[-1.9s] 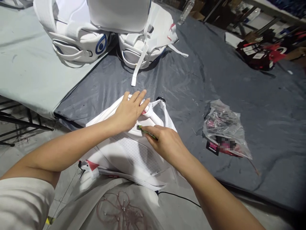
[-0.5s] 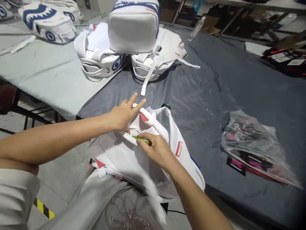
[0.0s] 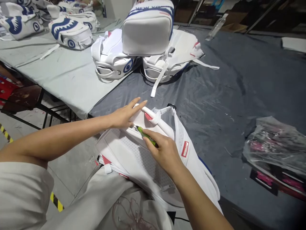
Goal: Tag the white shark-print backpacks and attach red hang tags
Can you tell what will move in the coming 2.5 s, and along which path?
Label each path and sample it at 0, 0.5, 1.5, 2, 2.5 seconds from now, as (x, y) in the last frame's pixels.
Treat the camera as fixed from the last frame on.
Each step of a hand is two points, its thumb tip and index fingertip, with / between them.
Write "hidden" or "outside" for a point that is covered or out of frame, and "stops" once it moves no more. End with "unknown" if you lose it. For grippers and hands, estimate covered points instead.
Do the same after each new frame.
white shark-print backpack: (153, 160) (150, 160) (150, 153) (149, 155) (149, 155)
green pen tool: (147, 136) (142, 102) (144, 102) (156, 109) (142, 129)
left hand: (131, 123)/(146, 102) (131, 126)/(140, 102) (131, 121)/(142, 102) stops
right hand: (147, 139)/(142, 132) (138, 121)/(141, 107) (142, 119)/(142, 104) (154, 121)/(148, 111) (142, 130)/(137, 127)

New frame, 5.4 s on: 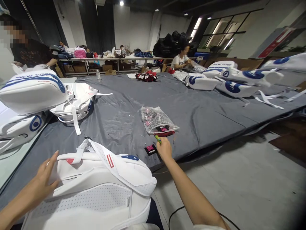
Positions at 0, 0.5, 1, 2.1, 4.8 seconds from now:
white shark-print backpack: hidden hidden (83, 212) (78, 205) hidden
green pen tool: (158, 139) (159, 139) (131, 152) (64, 183) (144, 129)
black and pink card: (151, 149) (153, 144) (104, 163) hidden hidden
right hand: (158, 142)/(156, 140) (150, 143)/(157, 143) (115, 159)/(116, 157) (69, 183)/(72, 184) (143, 133)/(143, 134)

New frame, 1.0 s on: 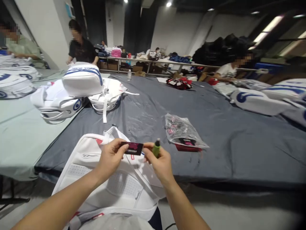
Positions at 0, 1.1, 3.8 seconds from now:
white shark-print backpack: (110, 179) (101, 175) hidden
green pen tool: (156, 149) (92, 155) (166, 135)
left hand: (129, 144)/(129, 145) (87, 162)/(76, 147) unknown
right hand: (141, 149)/(140, 149) (96, 156)/(97, 158) (164, 138)/(163, 139)

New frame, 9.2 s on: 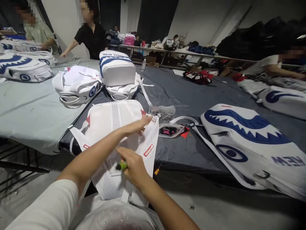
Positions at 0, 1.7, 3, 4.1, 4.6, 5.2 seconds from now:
white shark-print backpack: (120, 147) (128, 148) (127, 136) (123, 133) (123, 132) (126, 140)
green pen tool: (122, 166) hidden (165, 145) (160, 141) (160, 139) (166, 148)
left hand: (150, 112)/(151, 113) (142, 120)/(139, 117) (149, 132)/(149, 127) (144, 135)/(139, 135) (144, 133)/(139, 134) (145, 126)/(134, 124)

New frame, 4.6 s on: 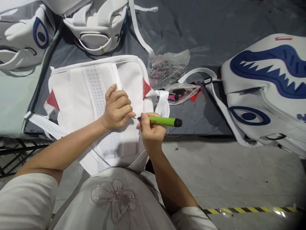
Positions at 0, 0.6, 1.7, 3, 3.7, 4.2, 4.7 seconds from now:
white shark-print backpack: (100, 115) (107, 129) (127, 153) (124, 141) (122, 141) stops
green pen tool: (160, 121) (169, 134) (148, 160) (137, 110) (141, 118) (140, 120) (139, 122)
left hand: (135, 115)/(128, 112) (136, 102)/(118, 100) (124, 120)/(144, 85) (128, 112)/(139, 82) (126, 108)/(128, 81) (124, 107)/(128, 83) (124, 105)/(127, 83)
right hand: (143, 114)/(141, 118) (157, 123)/(157, 118) (133, 147)/(130, 144) (138, 107)/(138, 102) (133, 121)/(130, 115) (135, 123)/(128, 117) (135, 124)/(128, 118)

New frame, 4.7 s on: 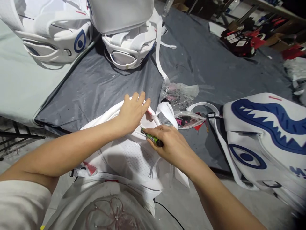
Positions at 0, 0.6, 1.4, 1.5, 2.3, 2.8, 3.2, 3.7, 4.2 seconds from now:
white shark-print backpack: (128, 152) (126, 154) (127, 154) (127, 154) (129, 165) (123, 165) (122, 159) (125, 156) (122, 160)
green pen tool: (152, 137) (152, 138) (152, 137) (150, 137) (105, 156) (109, 116) (101, 103) (102, 102) (98, 141)
left hand: (140, 118)/(148, 100) (141, 116)/(148, 100) (142, 117)/(149, 101) (142, 117)/(148, 101) (85, 137)/(93, 101) (85, 127)/(93, 100) (87, 127)/(94, 98) (87, 123)/(95, 97) (89, 123)/(93, 98)
right hand: (148, 138)/(142, 132) (147, 138)/(142, 130) (147, 137)/(142, 131) (147, 138)/(143, 131) (101, 156)/(98, 149) (102, 132)/(94, 118) (101, 121)/(93, 102) (101, 120)/(94, 102) (92, 143)/(94, 122)

